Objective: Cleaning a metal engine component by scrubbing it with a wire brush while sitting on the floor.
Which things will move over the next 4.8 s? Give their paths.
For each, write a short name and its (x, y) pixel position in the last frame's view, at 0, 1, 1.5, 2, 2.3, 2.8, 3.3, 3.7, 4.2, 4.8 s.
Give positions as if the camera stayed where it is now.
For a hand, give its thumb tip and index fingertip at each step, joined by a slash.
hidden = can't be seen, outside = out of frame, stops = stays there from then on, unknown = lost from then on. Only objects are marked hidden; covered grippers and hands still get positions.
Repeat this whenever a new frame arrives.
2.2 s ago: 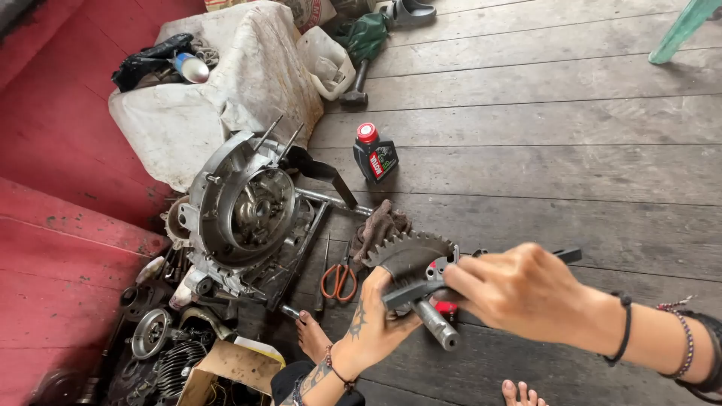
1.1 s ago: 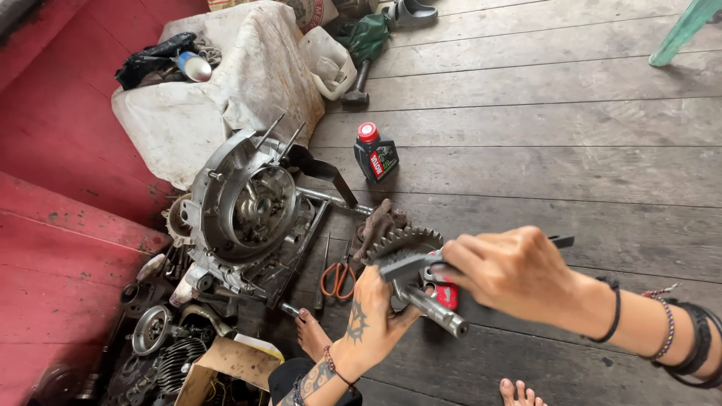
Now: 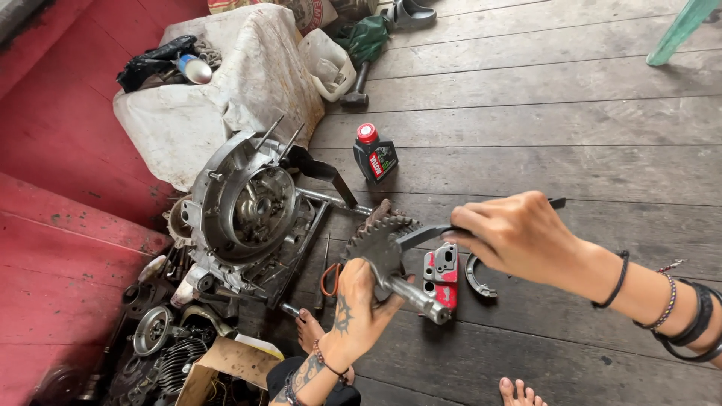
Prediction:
black-handled wire brush: (478, 222) (509, 252) (496, 253) (490, 266) (490, 263) (496, 256) (545, 200) (560, 197) (581, 202) (615, 229)
toothed sector gear with shaft: (389, 266) (429, 322) (432, 332) (439, 336) (445, 330) (431, 322) (387, 286) (388, 293) (394, 289) (402, 299)
left hand: (411, 282)/(396, 282) (473, 322)/(449, 322) (477, 339)/(430, 326) (481, 331)/(444, 307) (484, 335)/(429, 318) (474, 324)/(449, 311) (407, 293)/(398, 302) (398, 299)/(392, 305) (397, 309)/(387, 300) (462, 277)/(460, 278)
right hand: (449, 236)/(474, 231) (449, 297)/(486, 266) (436, 296)/(482, 270) (430, 324)/(471, 294) (433, 316)/(470, 286) (453, 312)/(485, 283) (499, 216)/(552, 219) (521, 203)/(576, 203) (541, 207)/(591, 206) (562, 224)/(586, 244)

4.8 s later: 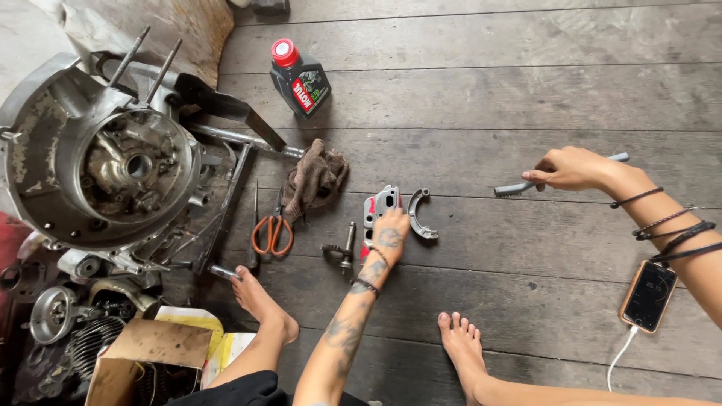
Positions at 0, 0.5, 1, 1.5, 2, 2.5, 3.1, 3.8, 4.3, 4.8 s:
black-handled wire brush: (560, 175) (577, 175) (563, 170) (423, 264) (428, 265) (441, 254) (448, 242) (469, 232) (437, 262) (431, 317)
curved metal brake shoe: (414, 215) (426, 214) (408, 242) (353, 371) outside outside (360, 392) outside (302, 382) outside
left hand: (405, 223)/(404, 224) (435, 227)/(435, 230) (386, 208)/(410, 213) (386, 306)/(390, 273) (388, 361)/(389, 300) (396, 354)/(404, 303) (389, 332)/(385, 294) (368, 388)/(397, 369) (303, 287)/(338, 258) (301, 318)/(287, 279)
right hand: (508, 171)/(529, 191) (541, 176)/(557, 192) (541, 175)/(539, 183) (376, 336)/(419, 286) (382, 337)/(420, 286) (410, 316)/(446, 277) (406, 292)/(445, 259) (417, 280)/(459, 248) (412, 299)/(433, 278) (406, 340)/(428, 348)

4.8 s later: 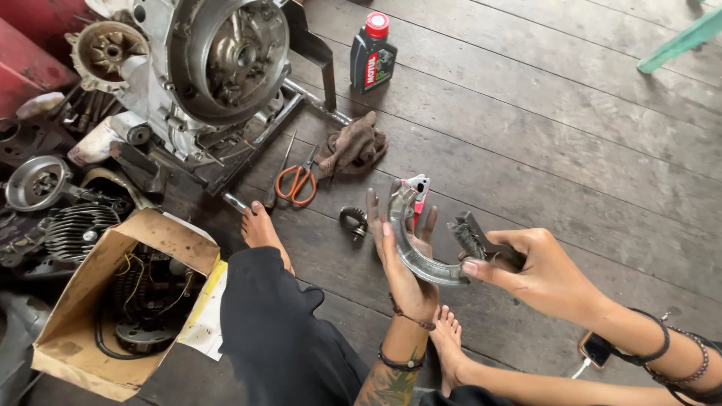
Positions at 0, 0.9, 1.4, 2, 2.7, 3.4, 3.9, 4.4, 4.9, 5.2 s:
black-handled wire brush: (496, 249) (516, 186) (512, 188) (503, 197) (428, 272) (490, 276) (489, 266) (487, 260) (523, 221) (536, 221)
curved metal brake shoe: (408, 250) (434, 264) (429, 256) (417, 252) (415, 242) (432, 273) (433, 277) (432, 271) (428, 272) (434, 256)
left hand: (384, 219)/(367, 190) (417, 211)/(458, 202) (412, 208)/(452, 206) (425, 214)/(437, 197) (403, 221)/(407, 207) (437, 237)/(447, 215) (439, 242)/(447, 218) (437, 236)/(444, 211) (439, 233)/(445, 206) (435, 217)/(439, 189)
right hand: (468, 264)/(482, 277) (466, 220)/(498, 207) (458, 205)/(487, 204) (445, 211)/(474, 210) (437, 275)/(421, 259) (461, 280)/(469, 283) (455, 278)/(468, 286) (453, 273)/(463, 285) (494, 228)/(502, 238) (485, 224)/(497, 233)

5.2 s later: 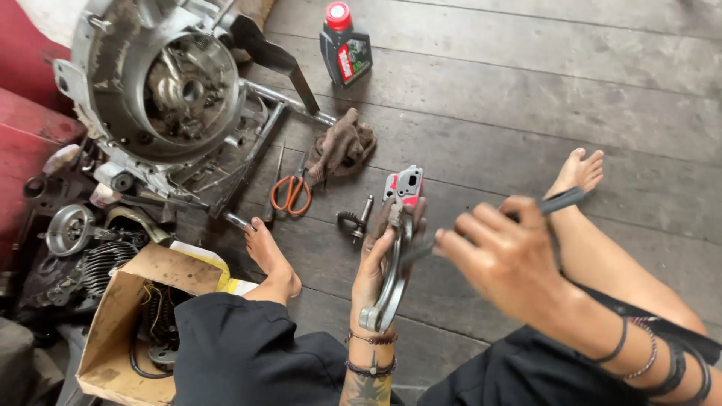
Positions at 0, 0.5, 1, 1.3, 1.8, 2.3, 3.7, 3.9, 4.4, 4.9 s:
black-handled wire brush: (490, 228) (510, 209) (445, 246) (431, 249) (430, 273) (449, 291) (435, 258) (451, 230) (450, 237) (437, 269)
curved metal brake shoe: (396, 271) (410, 252) (410, 270) (386, 278) (374, 266) (373, 275) (386, 279) (383, 281) (384, 284) (377, 258)
left hand: (392, 230)/(397, 198) (401, 213)/(400, 181) (387, 231)/(380, 194) (373, 237)/(369, 193) (358, 232)/(351, 197) (361, 235)/(356, 198) (383, 240)/(377, 200) (381, 239)/(376, 202) (372, 237)/(384, 208) (352, 234)/(340, 214)
right hand: (433, 238)/(450, 244) (453, 209)/(473, 214) (432, 238)/(447, 249) (418, 247)/(431, 253) (421, 275)/(421, 275) (424, 298)/(422, 296) (405, 291)/(416, 282) (416, 258)/(430, 254) (414, 267)/(419, 260) (408, 326)/(404, 266)

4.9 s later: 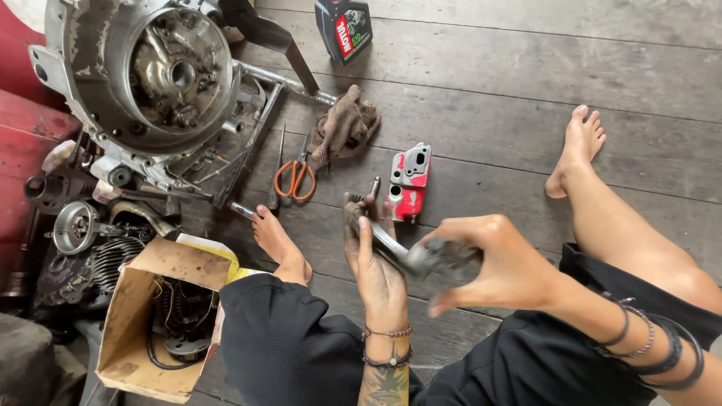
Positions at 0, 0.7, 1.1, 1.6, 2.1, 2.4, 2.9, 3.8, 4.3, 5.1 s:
black-handled wire brush: (456, 255) (484, 215) (474, 243) (478, 233) (489, 221) (495, 211) (510, 209) (449, 256) (425, 258) (445, 263)
curved metal brake shoe: (389, 245) (370, 268) (382, 262) (386, 252) (392, 251) (391, 252) (395, 252) (413, 222) (404, 247) (403, 249)
left hand: (361, 221)/(347, 200) (315, 255)/(312, 216) (358, 273)/(358, 228) (374, 270)/(377, 234) (368, 263)/(371, 229) (368, 258)/(367, 225) (355, 208)/(378, 191) (419, 230)/(415, 217) (391, 243)/(398, 248) (397, 247)/(392, 251)
right hand: (427, 316)/(420, 253) (464, 223)/(452, 211) (437, 261)/(456, 255) (441, 246)/(461, 239) (450, 236)/(471, 227) (453, 224)/(475, 219) (489, 225)/(496, 205) (435, 259)/(438, 250) (425, 267)/(422, 251) (443, 268)/(442, 260)

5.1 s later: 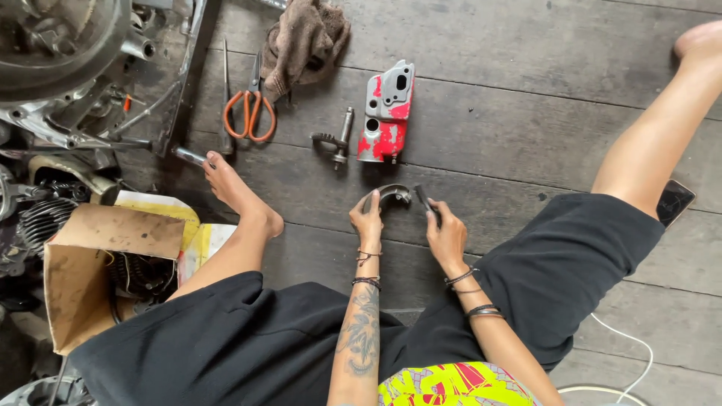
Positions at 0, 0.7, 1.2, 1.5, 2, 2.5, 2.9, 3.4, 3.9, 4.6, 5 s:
black-handled wire brush: (432, 209) (437, 222) (442, 228) (440, 225) (437, 233) (445, 225) (448, 216) (443, 222) (435, 224) (445, 215) (482, 205)
curved metal brake shoe: (386, 192) (392, 214) (402, 219) (398, 217) (401, 220) (400, 217) (405, 216) (403, 216) (403, 217) (403, 214) (434, 181)
left hand: (379, 190)/(373, 194) (400, 217)/(390, 214) (402, 230)/(398, 218) (402, 230)/(399, 217) (406, 233)/(397, 220) (408, 230)/(402, 217) (409, 229)/(404, 215) (410, 231)/(404, 215) (412, 231)/(406, 217) (411, 226)/(405, 212) (448, 227)/(430, 196)
right hand: (430, 214)/(429, 205) (431, 220)/(427, 214) (421, 220)/(423, 218) (421, 217)/(422, 215) (420, 226)/(420, 223) (428, 217)/(429, 218) (440, 211)/(439, 212) (430, 216)/(431, 216) (426, 222)/(426, 220) (435, 209)/(436, 209) (488, 192)/(479, 188)

